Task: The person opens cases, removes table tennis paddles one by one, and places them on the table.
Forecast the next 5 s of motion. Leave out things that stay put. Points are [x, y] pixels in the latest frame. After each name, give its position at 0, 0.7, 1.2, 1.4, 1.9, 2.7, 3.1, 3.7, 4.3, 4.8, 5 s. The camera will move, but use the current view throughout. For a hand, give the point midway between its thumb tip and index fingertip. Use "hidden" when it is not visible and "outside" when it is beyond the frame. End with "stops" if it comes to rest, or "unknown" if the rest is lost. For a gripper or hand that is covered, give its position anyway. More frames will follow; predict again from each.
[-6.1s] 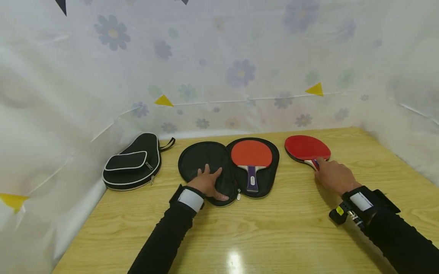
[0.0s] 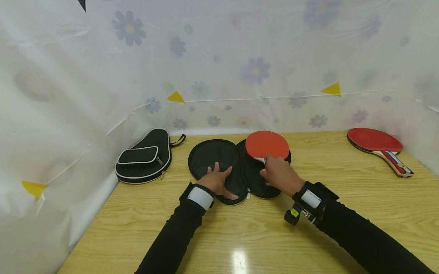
orange-red paddle with purple handle: [268, 150] [289, 148] [304, 149] [310, 149] [314, 151] [319, 150] [323, 150] [327, 149] [330, 148] [334, 148] [334, 147]
right hand: [269, 170] [288, 166] [303, 166] [307, 166] [312, 167] [322, 166] [327, 166] [330, 166] [333, 166] stops

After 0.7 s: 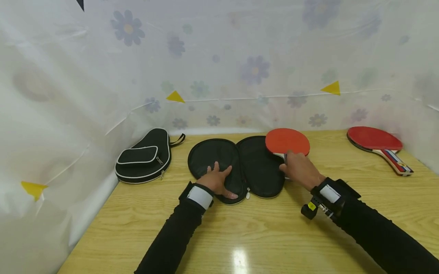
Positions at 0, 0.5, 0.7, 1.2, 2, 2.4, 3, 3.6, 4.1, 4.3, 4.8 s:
orange-red paddle with purple handle: [288, 147] [304, 148] [309, 149] [313, 150] [319, 149] [322, 149] [326, 148] [329, 148] [333, 147] stops
right hand: [288, 165] [302, 165] [307, 165] [312, 166] [322, 166] [326, 165] [330, 165] [333, 165] [336, 163] stops

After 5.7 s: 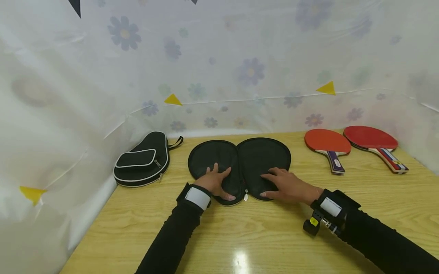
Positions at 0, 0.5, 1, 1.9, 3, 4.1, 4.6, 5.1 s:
maroon paddle case with black lining: [239, 169] [241, 170] [241, 168] [257, 160] [258, 167] [247, 164] [245, 161] [245, 160]
left hand: [234, 183] [217, 173] [204, 157] [269, 165] [243, 179] [251, 185] [241, 183] [232, 180]
right hand: [264, 186] [264, 189] [263, 189] [270, 182] [250, 197] [275, 192] [279, 184] [275, 183]

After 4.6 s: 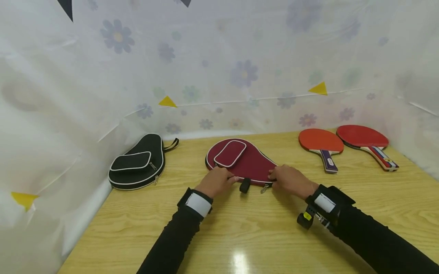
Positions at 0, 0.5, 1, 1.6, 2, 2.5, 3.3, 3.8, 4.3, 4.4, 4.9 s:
maroon paddle case with black lining: [240, 161] [240, 161] [240, 160] [238, 161] [237, 162] [233, 163] [230, 166] stops
left hand: [236, 184] [227, 181] [227, 180] [229, 184] [231, 187] [236, 189] [241, 194] [229, 172] [224, 178] [225, 178] [232, 182]
right hand: [274, 184] [270, 183] [257, 183] [263, 180] [263, 178] [262, 173] [258, 175] [241, 189] [242, 189] [242, 188] [250, 183]

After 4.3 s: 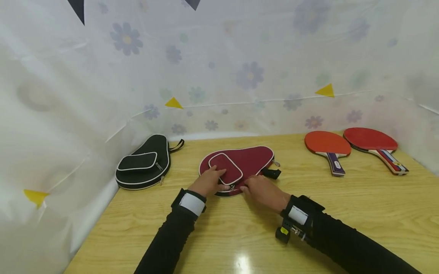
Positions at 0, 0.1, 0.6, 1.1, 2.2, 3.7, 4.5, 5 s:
maroon paddle case with black lining: [235, 168] [234, 168] [234, 168] [235, 170] [241, 172] [241, 167] [240, 160] [240, 159]
left hand: [229, 179] [230, 179] [237, 183] [242, 189] [255, 199] [251, 191] [249, 180] [250, 178]
right hand: [247, 191] [247, 190] [256, 185] [257, 180] [265, 176] [254, 190] [252, 179] [252, 177]

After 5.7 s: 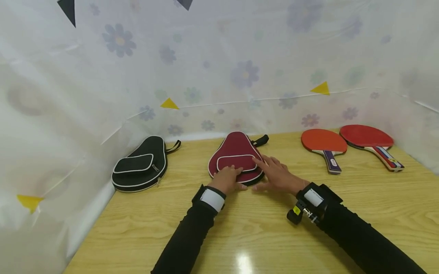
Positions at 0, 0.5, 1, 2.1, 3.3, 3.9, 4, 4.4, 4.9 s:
maroon paddle case with black lining: [236, 158] [230, 160] [225, 159] [216, 160] [203, 160] [196, 161] stops
left hand: [246, 178] [238, 178] [233, 178] [222, 179] [208, 179] unknown

